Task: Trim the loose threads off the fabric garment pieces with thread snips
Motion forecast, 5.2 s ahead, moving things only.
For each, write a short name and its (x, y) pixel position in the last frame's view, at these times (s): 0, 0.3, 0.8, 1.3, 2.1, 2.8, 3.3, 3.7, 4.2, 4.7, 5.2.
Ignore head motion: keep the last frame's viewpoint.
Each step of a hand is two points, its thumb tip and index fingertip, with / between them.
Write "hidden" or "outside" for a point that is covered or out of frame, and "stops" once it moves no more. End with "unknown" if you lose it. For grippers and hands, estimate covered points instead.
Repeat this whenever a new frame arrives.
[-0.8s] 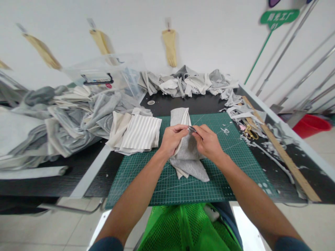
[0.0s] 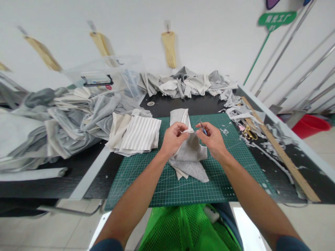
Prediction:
black thread snips: (203, 129) (202, 132) (202, 131) (196, 135) (199, 134) (202, 129) (203, 131) (209, 129) (210, 129) (205, 132) (202, 132)
left hand: (191, 134)/(187, 130) (191, 135)/(188, 132) (191, 133)/(191, 131) (188, 132)/(187, 130) (191, 133)/(190, 131) (190, 132)/(189, 130) (191, 135)/(190, 131) (188, 136)/(187, 137) (186, 136)/(182, 131) (188, 135)/(182, 130) (186, 139)/(185, 131)
right hand: (196, 131)/(196, 128) (193, 133)/(193, 135) (196, 132)/(196, 129) (190, 138)/(190, 132) (194, 135)/(192, 133) (199, 130)/(200, 129) (196, 130)/(197, 134) (201, 127)/(199, 126) (203, 124)/(200, 124) (198, 131)/(196, 124) (194, 135)/(194, 130)

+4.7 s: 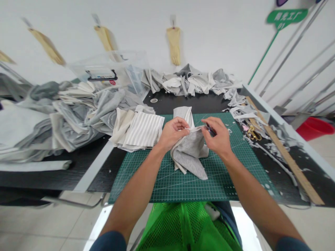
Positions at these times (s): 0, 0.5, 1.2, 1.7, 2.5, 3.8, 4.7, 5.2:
grey fabric garment piece: (191, 151) (191, 152) (192, 145) (188, 147) (195, 142) (192, 145) (194, 144) (195, 145)
black thread snips: (210, 130) (206, 130) (223, 124) (205, 134) (210, 128) (208, 131) (213, 129) (216, 129)
left hand: (192, 132)/(187, 127) (190, 137)/(190, 128) (181, 140)/(185, 128) (184, 133)/(181, 129) (194, 145)/(196, 120) (196, 134)/(194, 131) (193, 134)/(193, 132) (182, 121)/(181, 127)
right hand: (203, 129)/(201, 122) (198, 133)/(198, 128) (217, 124)/(216, 122) (199, 136)/(197, 132) (203, 127)/(204, 129) (200, 128)/(200, 134) (206, 124)/(204, 130) (207, 125)/(206, 130)

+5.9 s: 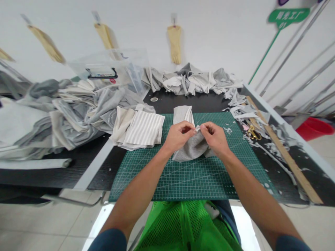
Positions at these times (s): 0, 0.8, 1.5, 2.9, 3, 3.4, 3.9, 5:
black thread snips: (209, 130) (209, 130) (208, 129) (207, 131) (205, 129) (203, 130) (199, 130) (200, 131)
right hand: (201, 126)/(201, 132) (200, 127)/(201, 131) (199, 127)/(200, 130) (198, 131)/(199, 131) (199, 131)/(198, 127) (198, 132)/(197, 123) (197, 132)/(194, 123) (198, 133)/(194, 126)

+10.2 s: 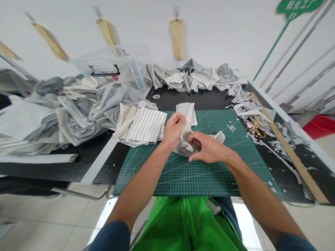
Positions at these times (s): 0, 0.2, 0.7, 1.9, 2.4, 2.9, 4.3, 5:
grey fabric garment piece: (188, 143) (189, 142) (195, 141) (193, 144) stops
black thread snips: (198, 144) (201, 137) (211, 127) (210, 128) (206, 128) (204, 130) (197, 127) (198, 128)
left hand: (186, 120)/(185, 119) (186, 120)/(186, 117) (199, 131)/(198, 130) (195, 135)/(198, 132) (198, 132)/(197, 132) (197, 134)/(198, 133) (195, 134)/(197, 128) (196, 135)/(198, 130)
right hand: (189, 161)/(192, 146) (191, 140)/(195, 138) (201, 126)/(201, 131) (201, 130)/(200, 120) (199, 129)/(197, 119) (198, 131)/(194, 120) (200, 132)/(193, 122) (200, 132)/(192, 124)

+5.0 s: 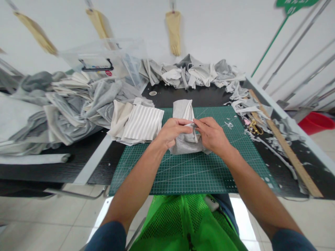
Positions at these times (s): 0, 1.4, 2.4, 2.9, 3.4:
black thread snips: (196, 125) (205, 125) (212, 122) (207, 126) (213, 122)
left hand: (194, 132)/(196, 127) (194, 125)/(191, 124) (194, 135)/(195, 131) (197, 135)/(197, 134) (196, 132)/(194, 134)
right hand: (198, 130)/(190, 121) (200, 127)/(196, 116) (201, 122)/(200, 124) (192, 134)/(199, 132) (200, 121)/(200, 129)

